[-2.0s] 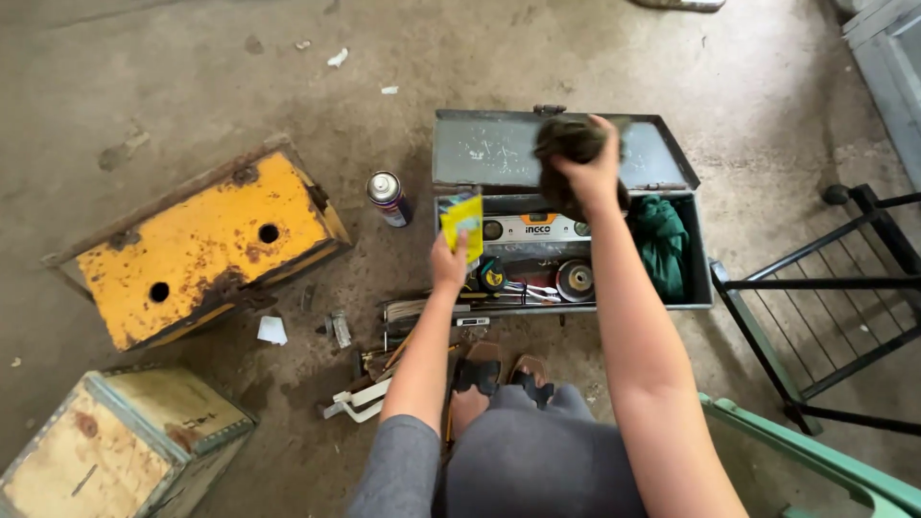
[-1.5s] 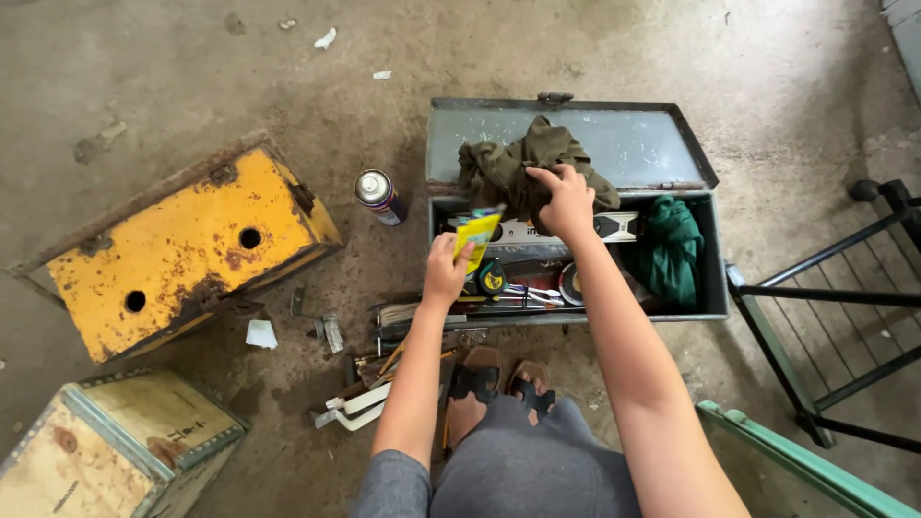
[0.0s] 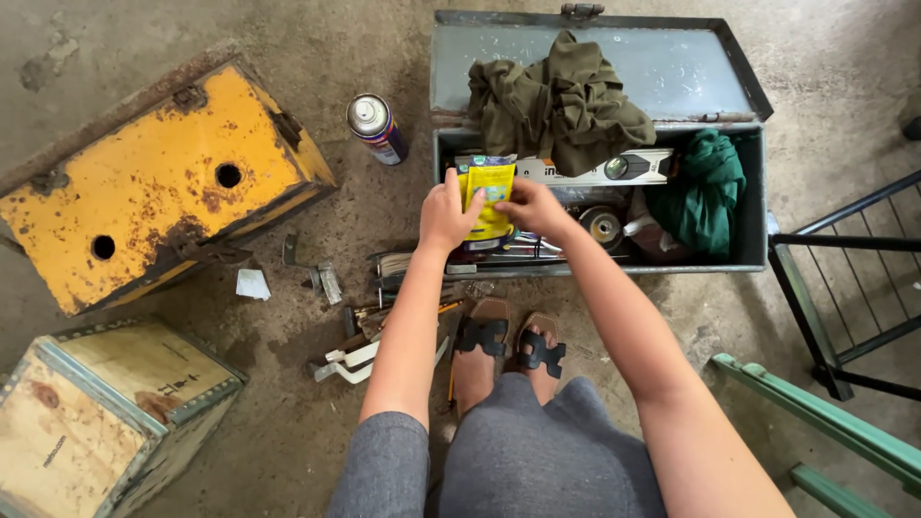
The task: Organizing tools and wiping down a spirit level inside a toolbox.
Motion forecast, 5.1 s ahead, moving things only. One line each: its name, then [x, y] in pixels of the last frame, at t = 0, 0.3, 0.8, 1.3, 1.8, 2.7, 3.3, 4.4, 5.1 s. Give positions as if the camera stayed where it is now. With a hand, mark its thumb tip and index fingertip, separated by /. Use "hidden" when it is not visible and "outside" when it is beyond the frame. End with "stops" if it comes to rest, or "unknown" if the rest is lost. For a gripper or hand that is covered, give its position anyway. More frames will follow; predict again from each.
yellow packets: [488, 199] [525, 191] [530, 199] [535, 202] [529, 202] [504, 199] [495, 203] [521, 262] [557, 213]
left hand: [482, 191]/[460, 176] [486, 186]/[474, 172] [483, 183]/[478, 176] [480, 184]/[476, 179] [476, 185]/[470, 178] [478, 190]/[476, 184] stops
right hand: [495, 206]/[492, 194] [547, 197]/[550, 185] [559, 196]/[548, 189] [564, 202]/[555, 193] [561, 203]/[550, 194] [534, 211]/[517, 193] [514, 205]/[510, 200] [524, 252]/[508, 245] [579, 217]/[580, 219]

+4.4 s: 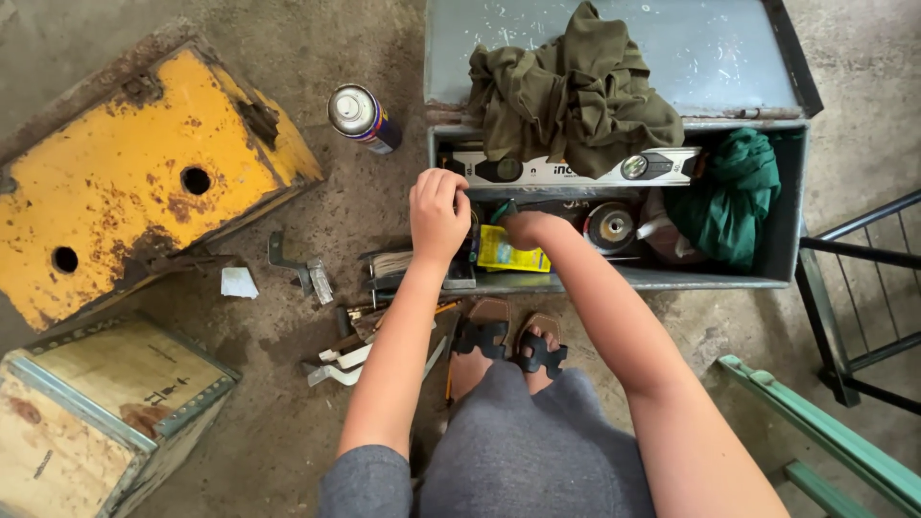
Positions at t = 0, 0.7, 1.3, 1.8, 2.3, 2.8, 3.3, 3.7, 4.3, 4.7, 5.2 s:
yellow packets: [511, 250] [549, 199] [558, 199] [553, 202] [557, 203] [573, 201] [584, 204] [589, 204] [560, 204] stops
left hand: [461, 191]/[462, 188] [459, 190]/[460, 187] [459, 191]/[460, 190] [459, 190]/[460, 190] [457, 189]/[458, 190] [456, 190]/[458, 190] [457, 190]/[459, 190] [457, 189]/[459, 189] [370, 232]/[345, 220] [321, 272]/[294, 267] [322, 266]/[311, 254]
right hand: [515, 239]/[499, 229] [573, 202]/[574, 204] [568, 206]/[567, 199] [563, 205]/[564, 194] [548, 219]/[554, 204] [555, 211]/[554, 207] [540, 219]/[542, 200] [540, 217]/[537, 195] [446, 196]/[431, 177] [426, 199]/[425, 175] [430, 199]/[423, 170]

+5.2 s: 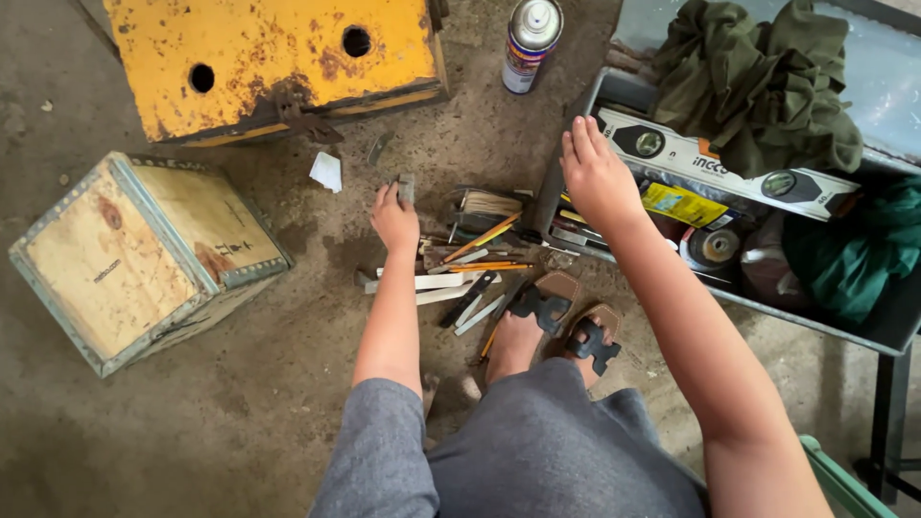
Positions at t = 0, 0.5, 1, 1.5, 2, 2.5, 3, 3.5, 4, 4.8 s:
olive green cloth: [755, 86] [755, 86] [751, 86] [579, 127] [591, 129] [595, 145] [562, 201] [574, 204] [685, 88] [786, 81]
bent silver metal bracket: [384, 161] [410, 154] [502, 145] [522, 144] [546, 142] [574, 141] [537, 160] [533, 147] [499, 133] [616, 151]
left hand: [402, 199]/[395, 184] [412, 190]/[408, 173] [501, 180]/[462, 135] [529, 185]/[530, 163] [539, 169]/[536, 146] [545, 169]/[537, 120] [531, 191]/[497, 129] [497, 172]/[490, 154] [462, 161]/[465, 154] [576, 191]/[570, 183]
right hand: [564, 165]/[570, 134] [624, 121]/[626, 91] [718, 131]/[751, 108] [594, 160]/[626, 119] [604, 157]/[633, 132] [611, 141]/[618, 112] [552, 189]/[539, 163] [565, 188]/[556, 152] [729, 85]/[748, 61] [666, 119]/[648, 145]

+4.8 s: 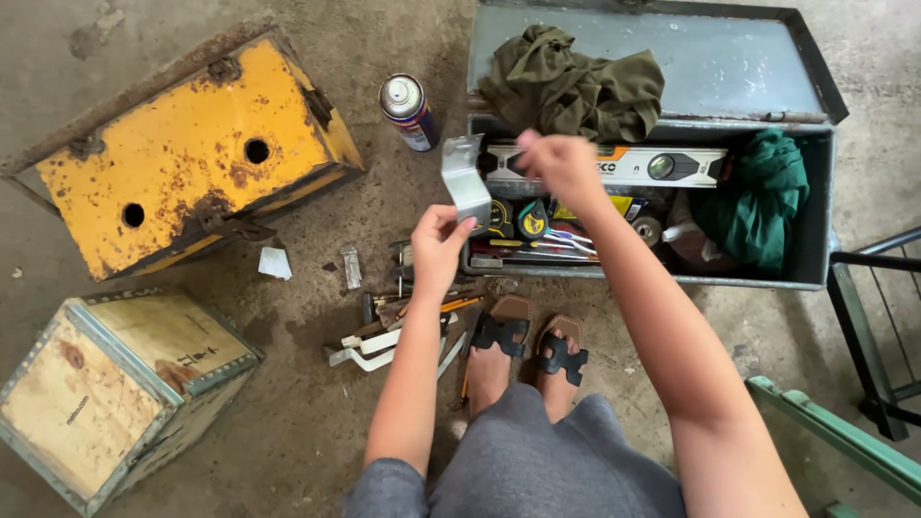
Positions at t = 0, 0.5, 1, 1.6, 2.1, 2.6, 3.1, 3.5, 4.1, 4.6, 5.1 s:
olive green cloth: [573, 89] [573, 89] [573, 89] [573, 89] [573, 89] [573, 89] [573, 89] [573, 89] [572, 88] [480, 171] [479, 193]
bent silver metal bracket: [466, 181] [581, 198] [578, 236] [585, 239] [585, 235] [584, 227] stops
small metal hinge latch: [353, 268] [353, 268] [353, 268] [353, 268] [353, 268] [353, 268] [353, 248] [354, 230] [447, 196] hidden hidden
left hand: [472, 219]/[466, 214] [487, 222]/[481, 203] [496, 232]/[481, 192] [494, 230]/[489, 202] [464, 210]/[445, 182] [369, 255]/[339, 232] [363, 257]/[348, 233] [344, 228]/[339, 208] [417, 179]/[434, 151] [461, 191]/[477, 177] [476, 196]/[485, 178]
right hand: [523, 140]/[523, 164] [583, 209]/[584, 203] [601, 225]/[600, 228] [591, 226]/[589, 229] [527, 205]/[527, 200] [462, 211]/[456, 203] [481, 235]/[470, 232] [475, 212]/[462, 199] [573, 131]/[592, 90] [476, 220]/[472, 170] [499, 204]/[495, 162]

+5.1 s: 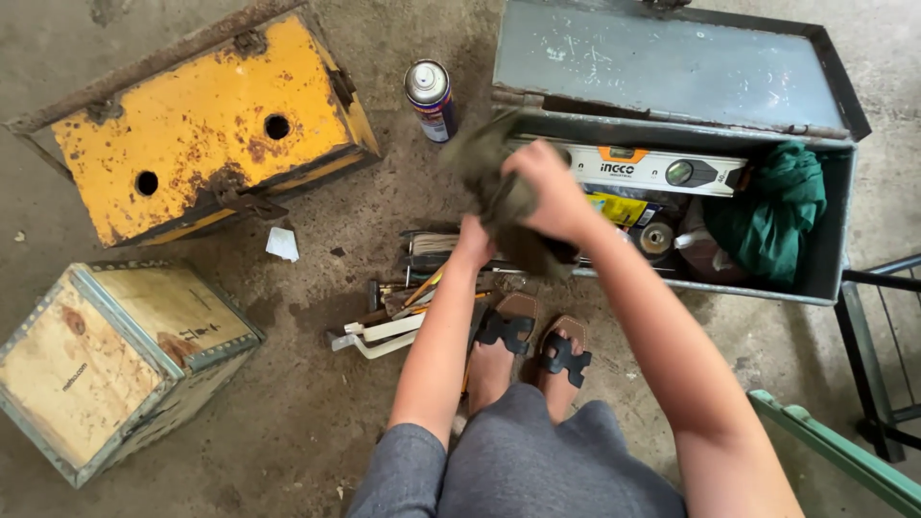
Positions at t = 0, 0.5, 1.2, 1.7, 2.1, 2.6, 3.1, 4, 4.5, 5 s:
olive green cloth: [499, 190] [496, 190] [533, 153] [559, 112] [551, 142] [546, 144] [525, 216] [549, 215] [543, 214] [554, 205]
small metal hinge latch: hidden hidden [503, 200] [503, 195] [494, 194] [487, 198] [489, 189] [499, 184] [501, 186] [506, 177]
left hand: [490, 192]/[500, 175] [476, 190]/[501, 180] [488, 178]/[505, 163] [489, 173]/[507, 149] [484, 176]/[508, 158] [474, 171]/[485, 184] [468, 170]/[478, 157] [510, 197]/[483, 153] [501, 178]/[494, 155] [519, 190]/[489, 153]
right hand: [516, 202]/[517, 160] [504, 221]/[498, 189] [540, 161]/[546, 129] [569, 107]/[595, 83] [548, 154]/[564, 120] [548, 173]/[553, 135] [515, 245]/[518, 203] [528, 223]/[532, 202] [525, 231]/[531, 201] [537, 206]/[547, 187]

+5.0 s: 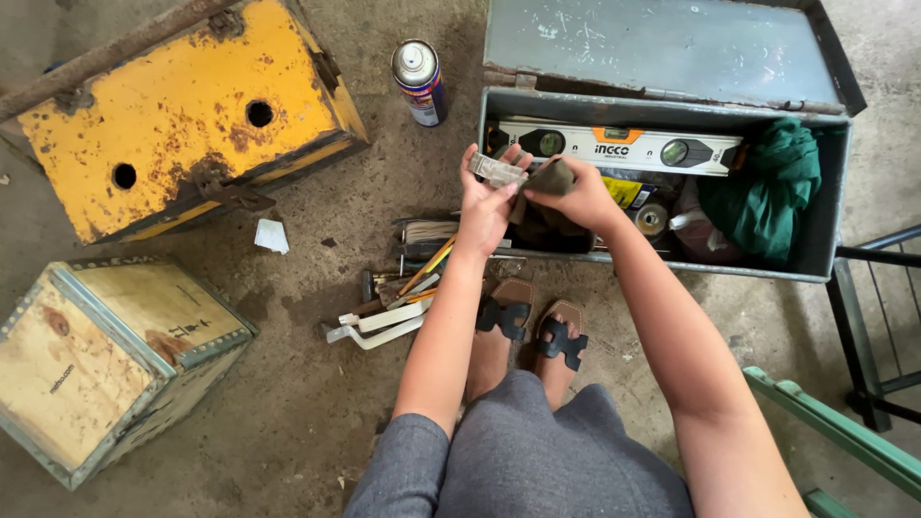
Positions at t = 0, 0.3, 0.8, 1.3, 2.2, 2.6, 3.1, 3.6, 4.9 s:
olive green cloth: [547, 196] [551, 196] [525, 154] [530, 152] [621, 72] stops
left hand: [511, 181]/[479, 143] [505, 172]/[476, 138] [463, 161]/[485, 136] [480, 159]/[499, 142] [481, 158]/[503, 144] [474, 158]/[495, 143] [488, 162]/[491, 148] [501, 166]/[498, 152] [552, 196]/[536, 171]
right hand: [529, 198]/[539, 177] [536, 189]/[545, 174] [503, 213]/[498, 182] [524, 155]/[541, 132] [598, 141]/[613, 65] [509, 158]/[533, 119] [520, 204]/[517, 161] [523, 185]/[515, 186] [587, 215]/[592, 193]

